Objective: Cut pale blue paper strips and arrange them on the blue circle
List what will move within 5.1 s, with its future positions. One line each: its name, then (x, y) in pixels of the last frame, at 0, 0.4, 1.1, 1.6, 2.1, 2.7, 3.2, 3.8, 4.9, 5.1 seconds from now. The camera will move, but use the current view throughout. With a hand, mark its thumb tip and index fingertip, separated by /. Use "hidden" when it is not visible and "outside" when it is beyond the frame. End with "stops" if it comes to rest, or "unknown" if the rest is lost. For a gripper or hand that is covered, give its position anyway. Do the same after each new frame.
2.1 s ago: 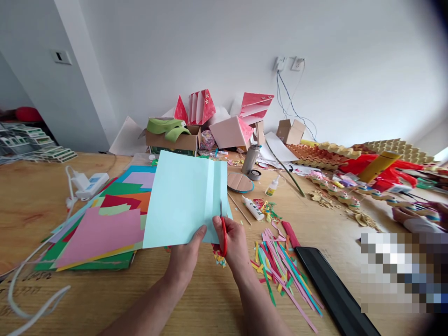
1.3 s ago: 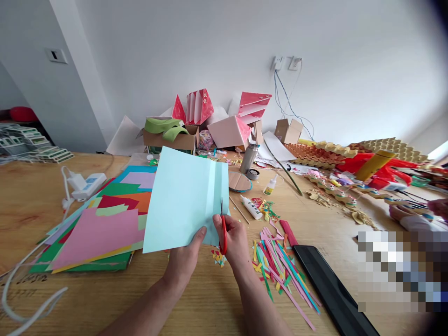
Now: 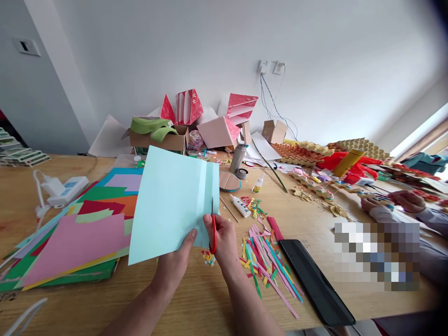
pale blue paper sheet: (174, 203) (176, 202) (178, 202) (179, 202) (179, 203) (181, 203) (181, 203) (181, 202) (179, 211) (178, 211)
left hand: (193, 228)/(177, 210) (194, 226)/(184, 212) (195, 228)/(181, 210) (196, 228)/(181, 210) (197, 229)/(183, 211) (197, 231)/(184, 212) (198, 231)/(185, 212) (198, 230)/(185, 211) (196, 236)/(182, 217) (196, 236)/(180, 217)

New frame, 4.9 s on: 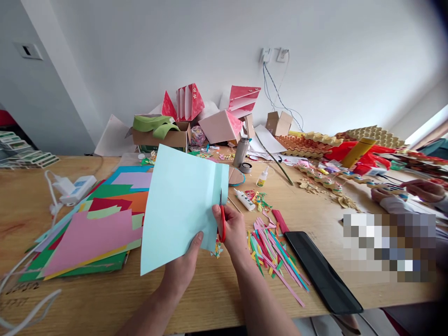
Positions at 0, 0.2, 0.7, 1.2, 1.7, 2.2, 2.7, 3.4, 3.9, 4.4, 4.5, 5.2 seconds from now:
pale blue paper sheet: (183, 205) (182, 205) (182, 206) (182, 206) (185, 207) (186, 208) (185, 208) (188, 210) stops
red-handled scissors: (223, 218) (222, 219) (223, 219) (223, 219) (225, 217) (226, 216) (227, 216) (228, 216) (231, 215) stops
left hand: (202, 230)/(187, 212) (201, 230)/(185, 211) (202, 231)/(184, 211) (200, 231)/(184, 214) (202, 234)/(189, 218) (202, 234)/(189, 217) (203, 234)/(190, 217) (204, 236)/(189, 218) (206, 237)/(190, 218) (206, 237)/(189, 218) stops
right hand: (211, 205)/(221, 223) (212, 205)/(221, 223) (213, 205)/(222, 223) (212, 205)/(221, 223) (215, 204)/(225, 222) (216, 203)/(226, 222) (217, 203)/(225, 222) stops

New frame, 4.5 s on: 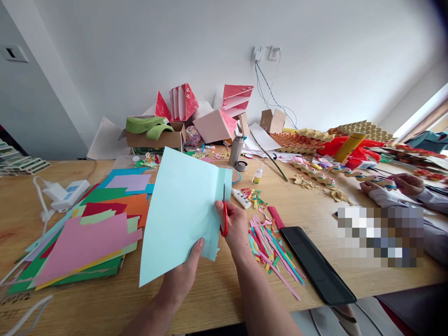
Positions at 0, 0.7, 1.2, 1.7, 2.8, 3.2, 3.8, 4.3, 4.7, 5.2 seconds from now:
right hand: (215, 201)/(223, 219) (215, 201)/(223, 218) (216, 200)/(225, 219) (216, 200)/(224, 218) (218, 199)/(227, 217) (220, 198)/(229, 216) (222, 197)/(228, 216) stops

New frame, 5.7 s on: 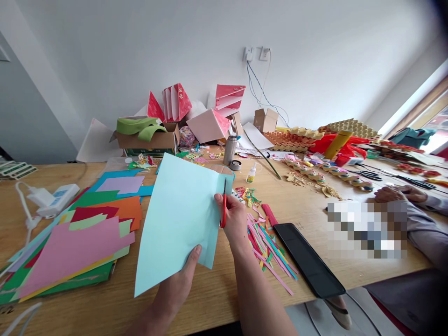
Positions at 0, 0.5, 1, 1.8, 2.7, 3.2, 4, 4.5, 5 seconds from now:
pale blue paper sheet: (181, 218) (183, 219) (183, 219) (184, 218) (151, 211) (135, 197) (142, 187) hidden hidden
red-handled scissors: (225, 206) (227, 205) (228, 204) (228, 205) (224, 206) (210, 190) (195, 214) stops
pale blue paper strip: hidden hidden hidden (232, 186) (224, 185) (211, 215) (207, 215) stops
left hand: (198, 246)/(183, 226) (200, 245)/(183, 223) (199, 246)/(183, 225) (198, 246)/(183, 225) (177, 236)/(159, 221) (164, 222)/(151, 211) (166, 207)/(157, 200) unknown
right hand: (214, 194)/(224, 211) (217, 193)/(225, 210) (217, 193)/(226, 210) (219, 191)/(226, 211) (213, 190)/(214, 207) (197, 181)/(205, 198) (175, 217)/(183, 211) (180, 217)/(187, 214) (180, 213)/(188, 214)

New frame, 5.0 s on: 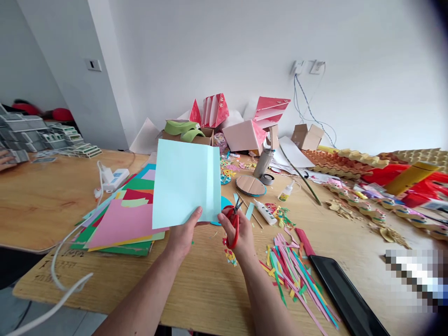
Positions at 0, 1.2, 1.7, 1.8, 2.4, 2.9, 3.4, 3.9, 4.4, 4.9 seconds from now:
red-handled scissors: (234, 222) (214, 237) stops
right hand: (219, 214)/(223, 217) (203, 224)/(203, 239) (202, 223)/(203, 238) (203, 223)/(204, 238) (202, 224)/(204, 237) (202, 223)/(205, 238) (201, 225)/(207, 240) stops

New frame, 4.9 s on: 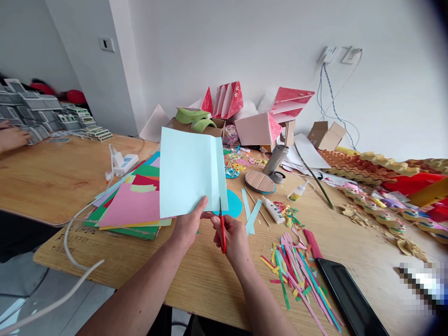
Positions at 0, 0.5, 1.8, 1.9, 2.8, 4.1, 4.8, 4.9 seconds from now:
pale blue paper sheet: (193, 174) (195, 174) (200, 174) (201, 174) (203, 176) (206, 179) stops
red-handled scissors: (223, 228) (224, 227) (227, 226) (227, 227) (229, 226) stops
left hand: (210, 195)/(204, 188) (211, 197)/(207, 190) (213, 201)/(212, 210) (213, 201)/(212, 211) (214, 202)/(211, 219) (216, 205)/(214, 220) stops
right hand: (210, 216)/(215, 230) (211, 216)/(216, 229) (214, 214)/(217, 228) (214, 215)/(217, 229) (216, 213)/(216, 226) (219, 212)/(222, 226) stops

